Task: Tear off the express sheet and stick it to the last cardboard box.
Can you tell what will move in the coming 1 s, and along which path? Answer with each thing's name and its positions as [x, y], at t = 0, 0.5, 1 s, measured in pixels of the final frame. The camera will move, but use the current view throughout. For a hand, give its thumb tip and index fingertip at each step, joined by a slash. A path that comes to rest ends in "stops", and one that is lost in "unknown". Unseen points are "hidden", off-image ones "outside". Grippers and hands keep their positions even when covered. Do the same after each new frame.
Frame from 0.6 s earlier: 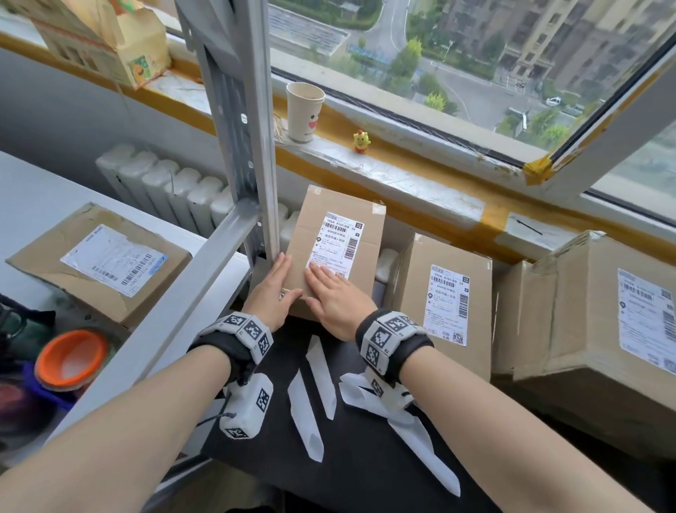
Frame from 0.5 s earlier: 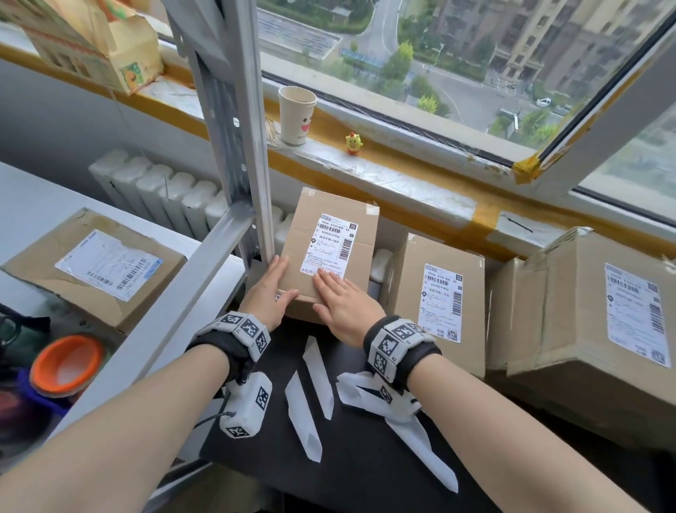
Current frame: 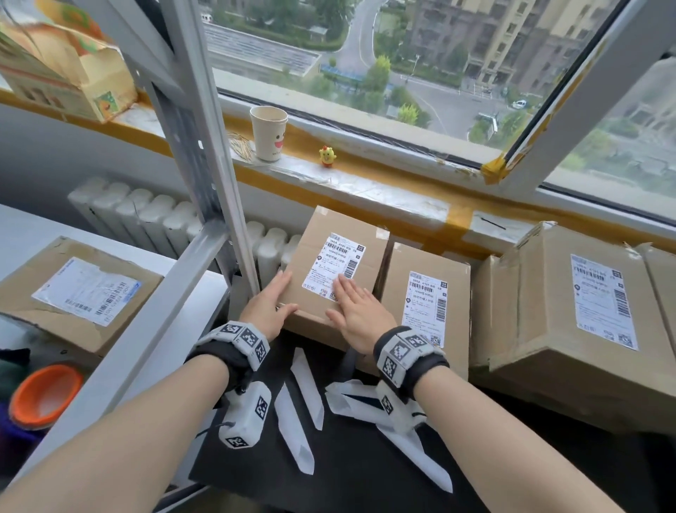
right hand: [327, 309]/[333, 278] [339, 315]/[345, 278] [383, 355]/[388, 302]

